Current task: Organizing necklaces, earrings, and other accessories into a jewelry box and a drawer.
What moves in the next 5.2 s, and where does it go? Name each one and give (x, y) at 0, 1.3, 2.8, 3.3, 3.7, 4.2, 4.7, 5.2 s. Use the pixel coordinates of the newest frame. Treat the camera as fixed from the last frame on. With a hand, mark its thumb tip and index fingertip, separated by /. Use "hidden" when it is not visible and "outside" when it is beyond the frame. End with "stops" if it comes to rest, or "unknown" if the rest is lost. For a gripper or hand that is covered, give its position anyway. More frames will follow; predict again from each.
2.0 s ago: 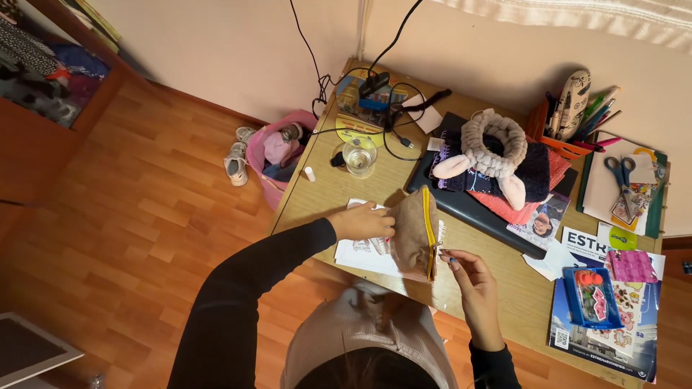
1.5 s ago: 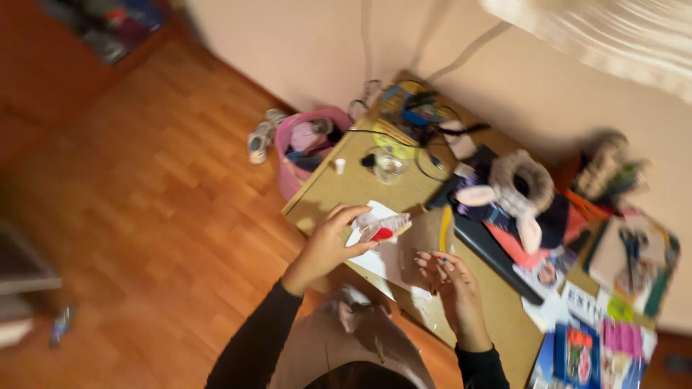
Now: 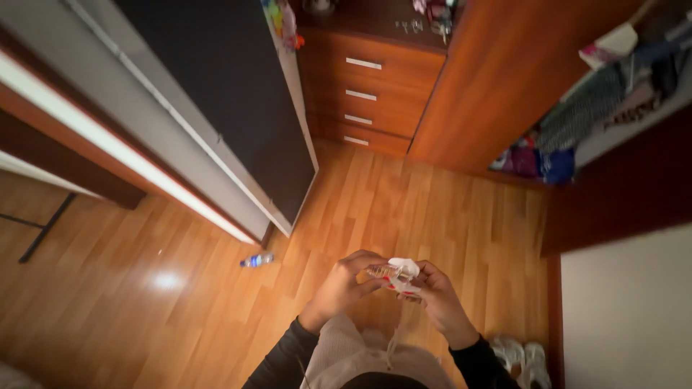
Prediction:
bunch of white and red hair clips: (396, 276) (395, 93) (357, 48) (387, 32) (429, 51) (434, 54) (443, 57) (443, 57)
left hand: (383, 285)/(385, 264) (394, 87)/(399, 72) (350, 56)/(348, 49) (382, 39)/(378, 32) (421, 52)/(421, 45) (430, 63)/(426, 55) (442, 63)/(433, 59) (428, 55)/(429, 50)
right hand: (408, 281)/(408, 272) (410, 101)/(405, 98) (383, 68)/(382, 62) (401, 79)/(398, 78) (424, 91)/(422, 87) (429, 93)/(427, 89) (433, 86)/(432, 82) (416, 66)/(428, 51)

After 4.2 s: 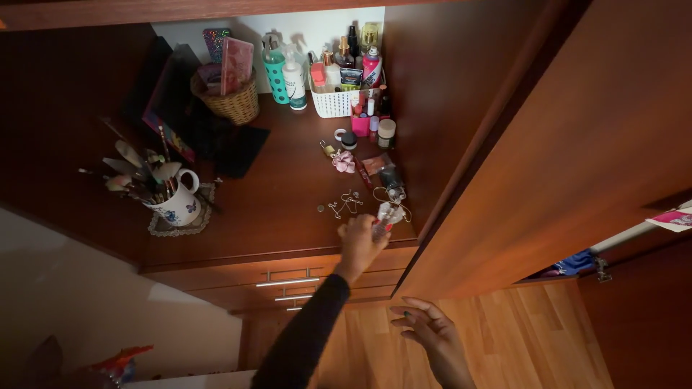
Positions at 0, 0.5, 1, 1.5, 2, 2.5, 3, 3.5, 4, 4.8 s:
bunch of white and red hair clips: (389, 216) (402, 210) (402, 210) (397, 201) (379, 202) (382, 212) (397, 213) (400, 209) (394, 204) (394, 204)
gold bangle bracelet: (386, 196) (386, 196) (381, 193) (383, 169) (359, 200) (336, 230) (348, 244) (361, 259) (376, 277) (408, 289)
left hand: (389, 234)/(377, 222) (406, 227)/(387, 218) (375, 200)/(374, 194) (388, 156)/(385, 155) (340, 153)/(339, 152) (343, 201)/(342, 196) (396, 218)/(392, 195) (399, 207)/(389, 197) (383, 260)/(400, 243) (344, 211)/(350, 203)
right hand: (415, 316)/(406, 300) (418, 303)/(411, 289) (372, 261)/(382, 232) (380, 231)/(383, 211) (393, 211)/(392, 197) (395, 212)/(387, 208) (403, 238)/(407, 226) (420, 246)/(409, 234) (383, 246)/(370, 242) (419, 266)/(412, 254)

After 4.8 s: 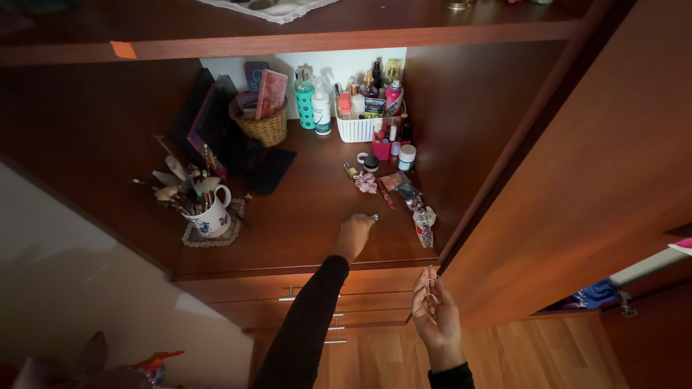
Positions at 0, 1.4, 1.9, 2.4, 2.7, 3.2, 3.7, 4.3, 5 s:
gold bangle bracelet: (431, 300) (354, 214) (344, 201) (404, 71) (421, 53) (441, 46) (436, 50) (407, 73) (400, 130)
bunch of small metal earrings: (372, 218) (328, 247) (283, 219) outside outside outside outside (421, 41) (407, 91)
left hand: (366, 226)/(371, 220) (277, 215)/(292, 190) (223, 173)/(237, 160) outside outside (331, 7)/(315, 2) outside outside outside
right hand: (441, 280)/(433, 268) (368, 201)/(332, 181) (363, 186)/(325, 165) (432, 48)/(379, 24) (447, 30)/(396, 12) (469, 22)/(418, 6) (460, 29)/(415, 11) (430, 55)/(386, 34) (423, 95)/(375, 56)

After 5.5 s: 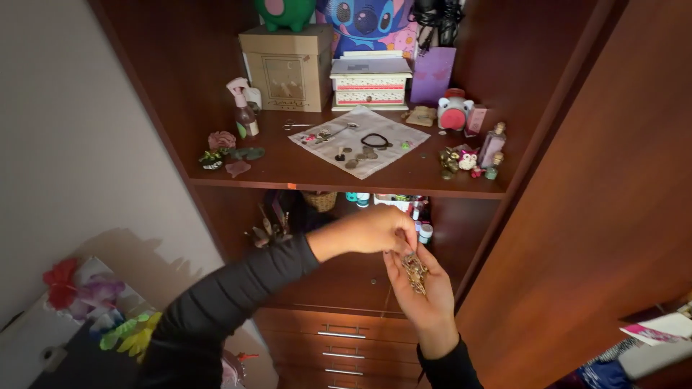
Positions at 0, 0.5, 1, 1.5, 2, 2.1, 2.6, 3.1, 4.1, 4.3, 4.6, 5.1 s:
gold bangle bracelet: (414, 264) (411, 249) (398, 239) (416, 231) (431, 233) (430, 232) (405, 253) (414, 265) outside outside hidden hidden
bunch of small metal earrings: (416, 277) (417, 264) (402, 251) (418, 248) (433, 249) (432, 249) (408, 269) (416, 282) outside outside hidden hidden
thin gold chain necklace: (407, 263) (404, 253) (393, 238) (409, 235) (423, 235) (423, 235) (395, 252) (404, 265) outside outside hidden hidden
black band bracelet: (375, 140) (375, 140) (375, 140) (376, 143) (368, 109) (373, 116) (379, 225) (379, 239) outside outside hidden hidden
left hand: (406, 254)/(409, 252) (351, 200)/(354, 195) (296, 207)/(298, 204) (376, 145)/(375, 137) (375, 130)/(377, 122) (380, 128)/(380, 120) (376, 236)/(369, 229) (369, 254)/(364, 232) outside outside outside unknown
right hand: (422, 246)/(407, 234) (420, 237)/(398, 219) (404, 226)/(385, 209) (423, 225)/(405, 206) (437, 225)/(417, 204) (436, 226)/(417, 205) (412, 241)/(393, 229) (420, 251)/(401, 234) outside outside unknown

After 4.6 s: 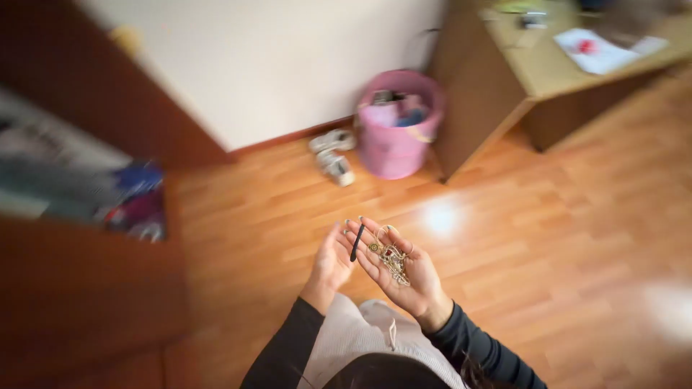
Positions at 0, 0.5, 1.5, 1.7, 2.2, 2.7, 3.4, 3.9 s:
gold bangle bracelet: (390, 243) (615, 209) outside outside outside outside outside hidden
bunch of small metal earrings: (395, 265) (610, 221) outside outside outside outside outside outside
thin gold chain necklace: (377, 249) (605, 202) outside outside outside outside outside outside
black band bracelet: (357, 242) (590, 183) outside outside outside outside outside hidden
left hand: (337, 225)/(349, 223) (551, 185)/(567, 199) outside outside outside outside outside outside
right hand: (392, 231)/(362, 220) (628, 200)/(612, 176) outside outside outside outside outside unknown

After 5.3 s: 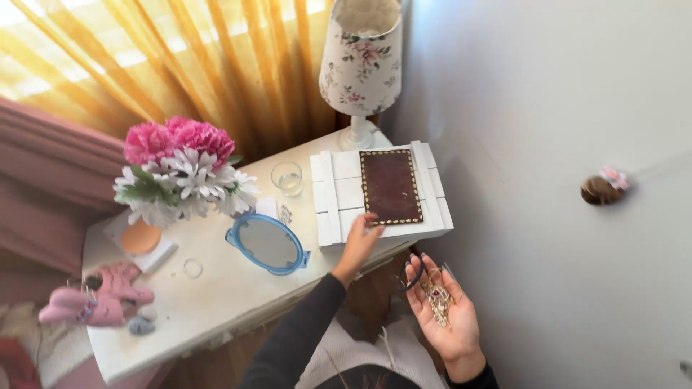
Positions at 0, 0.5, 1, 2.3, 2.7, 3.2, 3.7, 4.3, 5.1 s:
gold bangle bracelet: (437, 283) (453, 232) (414, 246) (336, 296) (401, 277) (437, 249) (436, 242) (444, 240) (445, 232)
bunch of small metal earrings: (439, 304) (463, 247) (427, 255) (344, 312) (408, 291) (445, 263) (444, 256) (451, 252) (452, 245)
thin gold chain necklace: (428, 292) (447, 239) (408, 252) (329, 302) (393, 281) (430, 255) (427, 248) (435, 243) (437, 235)
black band bracelet: (412, 271) (427, 233) (388, 253) (311, 297) (375, 274) (412, 249) (408, 243) (416, 235) (418, 227)
brown leather notebook: (390, 186) (392, 175) (325, 193) (202, 283) stops
white wooden jewelry box: (378, 197) (378, 197) (378, 197) (378, 197) (370, 193) (365, 194) (366, 192) (377, 177) (377, 186)
left hand: (381, 227)/(374, 216) (375, 197)/(355, 194) (297, 237)/(287, 222) (250, 286)/(245, 273) (377, 249)/(371, 230) (392, 239)/(391, 208) (391, 233)/(387, 205) (389, 111)/(368, 111) (388, 98)/(364, 103)
right hand: (446, 274)/(426, 259) (456, 220)/(433, 217) (412, 230)/(388, 231) (340, 281)/(317, 277) (405, 260)/(380, 255) (439, 236)/(416, 233) (436, 229)/(414, 226) (444, 223)/(423, 219) (447, 217)/(427, 212)

